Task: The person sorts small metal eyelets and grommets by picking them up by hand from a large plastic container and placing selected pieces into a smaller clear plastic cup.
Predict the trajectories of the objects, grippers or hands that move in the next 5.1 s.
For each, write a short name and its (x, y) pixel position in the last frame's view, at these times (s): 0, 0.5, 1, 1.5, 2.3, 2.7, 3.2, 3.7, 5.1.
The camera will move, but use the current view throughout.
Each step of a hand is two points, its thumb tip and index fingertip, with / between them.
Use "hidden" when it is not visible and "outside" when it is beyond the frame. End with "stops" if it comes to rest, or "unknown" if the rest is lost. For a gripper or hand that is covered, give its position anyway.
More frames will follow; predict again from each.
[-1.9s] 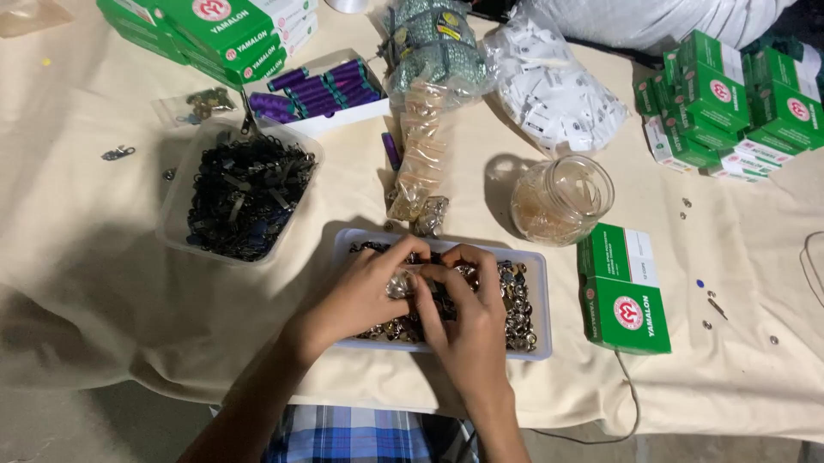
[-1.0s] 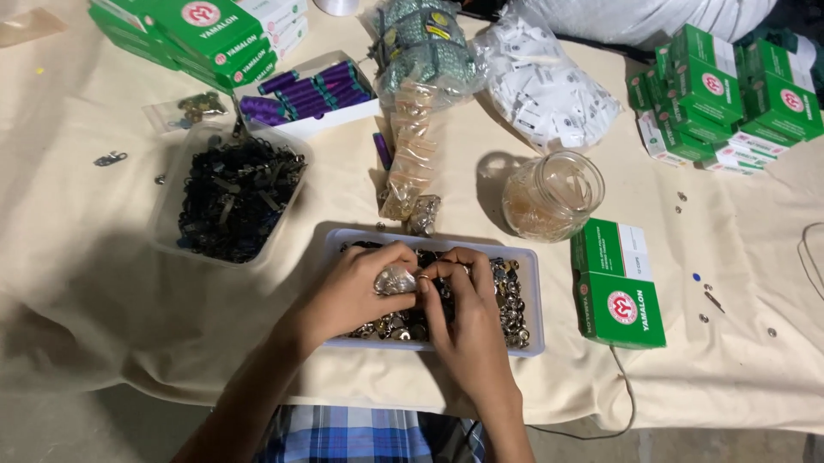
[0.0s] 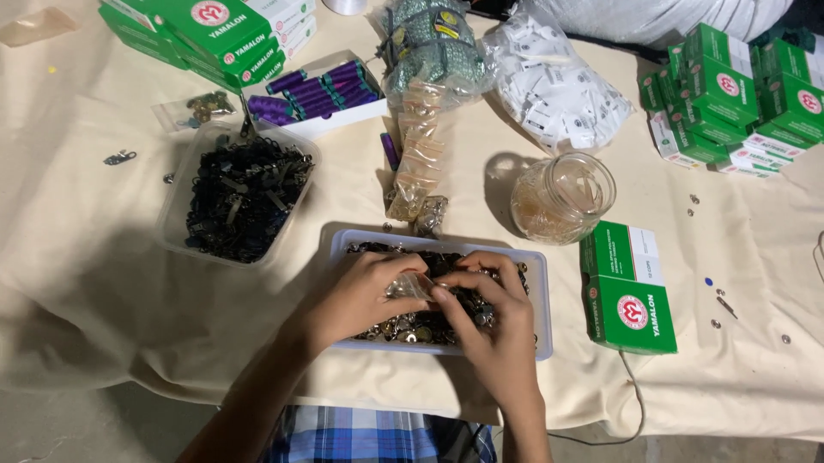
small clear bag filled with metal fasteners: (408, 287) (393, 270) (379, 255) (389, 259) (399, 264) (407, 290) (478, 188) (435, 202) (450, 114)
left hand: (427, 306)/(424, 283) (410, 281)/(426, 265) (386, 238)/(399, 250) (393, 240)/(412, 251) (418, 274)/(425, 250) (414, 275)/(427, 274) (419, 268)/(427, 254) (419, 270)/(428, 264) (418, 214)/(423, 226)
right hand: (440, 292)/(440, 282) (408, 283)/(398, 250) (484, 278)/(487, 264) (444, 286)/(448, 272) (424, 270)/(424, 264) (424, 280)/(426, 268) (499, 183)/(497, 185) (446, 201)/(442, 192) (462, 102)/(489, 79)

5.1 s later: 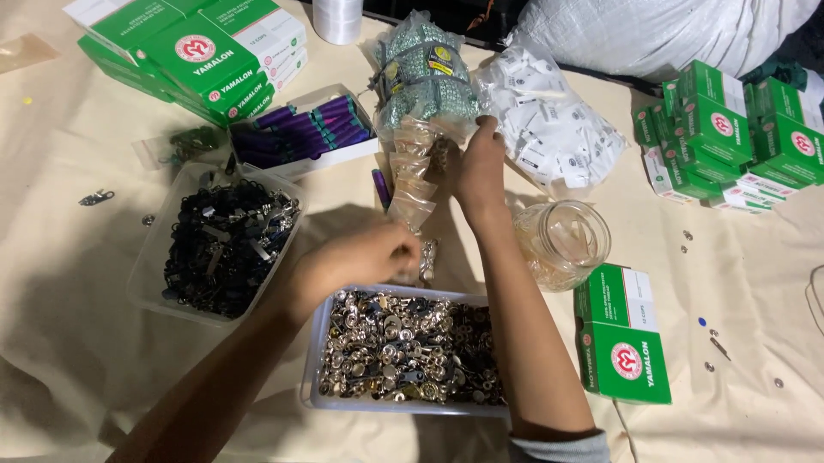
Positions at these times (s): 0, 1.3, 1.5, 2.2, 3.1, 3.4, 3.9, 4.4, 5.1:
left hand: (407, 266)/(412, 277) (424, 360)/(439, 343) (434, 359)/(439, 353) (442, 385)/(433, 287) (409, 332)/(411, 324) (402, 324)/(402, 320) (411, 340)/(429, 328) (436, 363)/(447, 354) (434, 364)/(448, 346)
right hand: (454, 144)/(481, 122) (545, 294)/(535, 280) (572, 245)/(571, 239) (469, 355)/(465, 353) (479, 343)/(479, 340) (480, 344)/(478, 342) (449, 366)/(449, 350) (448, 360)/(459, 363) (448, 363)/(453, 360)

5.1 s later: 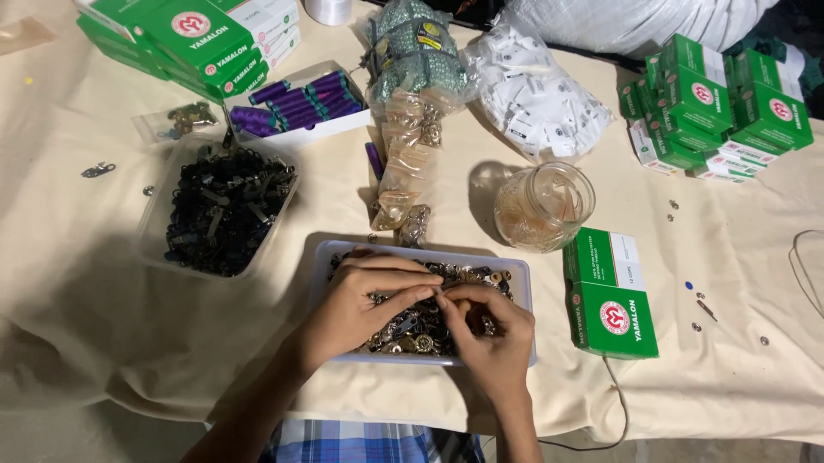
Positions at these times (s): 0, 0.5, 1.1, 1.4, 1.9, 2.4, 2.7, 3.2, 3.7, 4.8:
small clear zip bag: (433, 289) (423, 289) (418, 298) (421, 297) (422, 299) (380, 267) (389, 269) (389, 273) (385, 270) (395, 292)
left hand: (429, 294)/(441, 278) (430, 297)/(443, 268) (439, 313)/(453, 270) (436, 319)/(450, 275) (431, 320)/(454, 298) (399, 276)/(404, 248) (411, 280)/(416, 228) (409, 282)/(412, 255) (407, 278)/(406, 263) (416, 319)/(422, 275)
right hand: (442, 299)/(447, 296) (443, 303)/(447, 304) (441, 316)/(432, 307) (450, 322)/(451, 328) (433, 332)/(433, 338) (377, 343)/(389, 308) (406, 320)/(403, 305) (446, 303)/(435, 269) (411, 320)/(394, 304) (455, 297)/(448, 286)

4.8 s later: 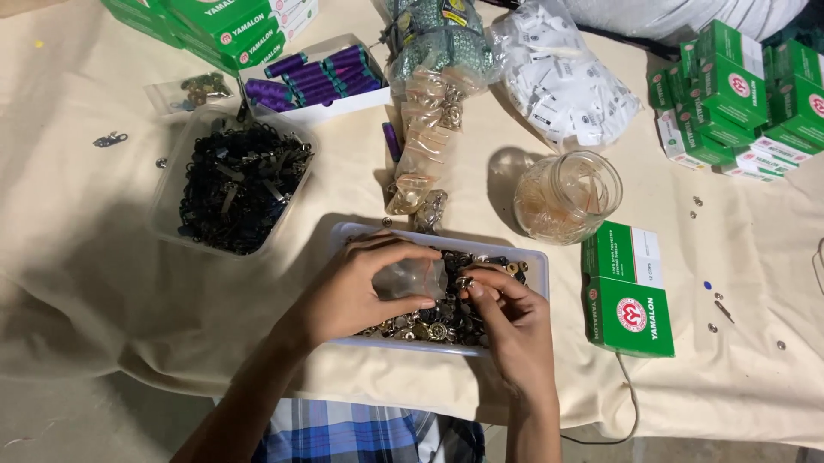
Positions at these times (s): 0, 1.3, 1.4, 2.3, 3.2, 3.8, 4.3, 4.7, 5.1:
small clear zip bag: (412, 278) (394, 278) (393, 277) (395, 279) (408, 288) (409, 292) (401, 260) (398, 257) (405, 255)
left hand: (433, 307)/(441, 261) (429, 293)/(434, 285) (428, 293)/(435, 284) (431, 303)/(432, 256) (434, 321)/(440, 278) (425, 327)/(427, 274) (430, 279)/(423, 224) (418, 267)/(417, 226) (418, 261)/(433, 230)
right hand: (472, 285)/(465, 274) (450, 296)/(442, 285) (456, 289)/(449, 278) (443, 288)/(438, 282) (436, 299)/(433, 289) (433, 309)/(431, 300) (442, 306)/(441, 291) (438, 291)/(434, 279) (396, 329)/(393, 319)

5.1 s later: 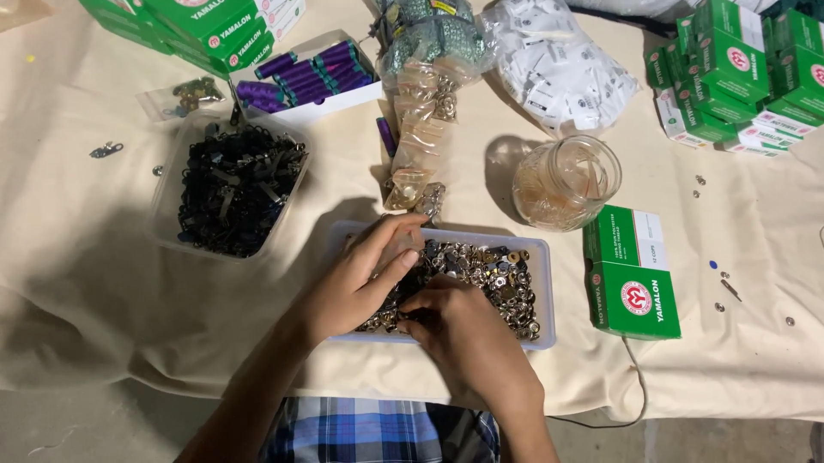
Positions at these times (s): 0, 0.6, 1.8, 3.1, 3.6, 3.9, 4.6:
small clear zip bag: (400, 250) (408, 268) (406, 249) (413, 261) (416, 278) (410, 280) (395, 259)
left hand: (413, 255)/(427, 223) (428, 289)/(441, 228) (415, 254)/(427, 236) (426, 271)/(443, 244) (432, 302)/(450, 251) (434, 307)/(442, 253) (413, 268)/(403, 234)
right hand: (395, 323)/(393, 314) (436, 289)/(432, 284) (431, 300)/(443, 265) (470, 270)/(471, 258) (481, 270)/(489, 250) (435, 286)/(437, 274) (468, 306)/(460, 295)

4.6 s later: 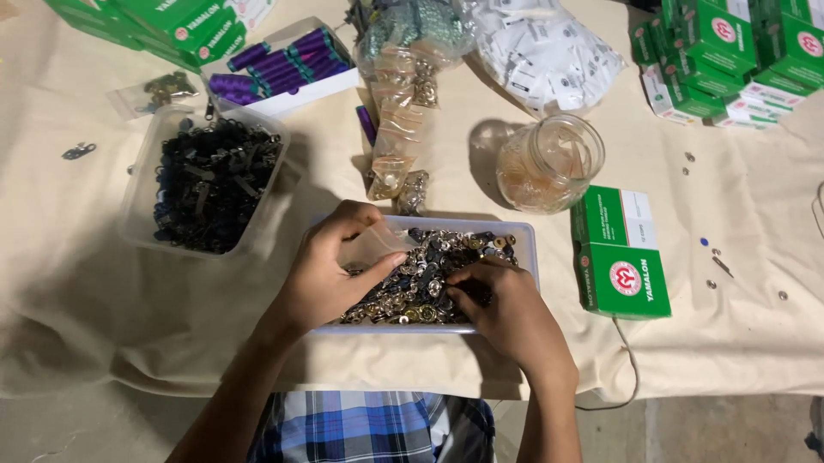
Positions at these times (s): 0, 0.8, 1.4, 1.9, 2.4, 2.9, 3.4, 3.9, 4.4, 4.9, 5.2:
small clear zip bag: (376, 247) (386, 251) (383, 249) (382, 250) (387, 254) (384, 255) (386, 269) (390, 269) (390, 269) (380, 243) (379, 240)
left hand: (395, 256)/(383, 222) (406, 273)/(408, 233) (407, 271)/(411, 226) (403, 271)/(407, 229) (410, 278)/(415, 233) (405, 275)/(411, 234) (411, 298)/(423, 259) (413, 290)/(419, 258) (411, 293)/(411, 253) (397, 252)/(407, 207) (406, 268)/(396, 190)
right hand: (454, 292)/(445, 282) (461, 253)/(461, 250) (458, 246)/(456, 235) (451, 251)/(458, 239) (441, 253)/(437, 240) (444, 248)/(438, 243) (421, 263)/(414, 257) (429, 266)/(416, 267) (431, 277)/(413, 253) (467, 270)/(464, 258) (447, 250)/(450, 236)

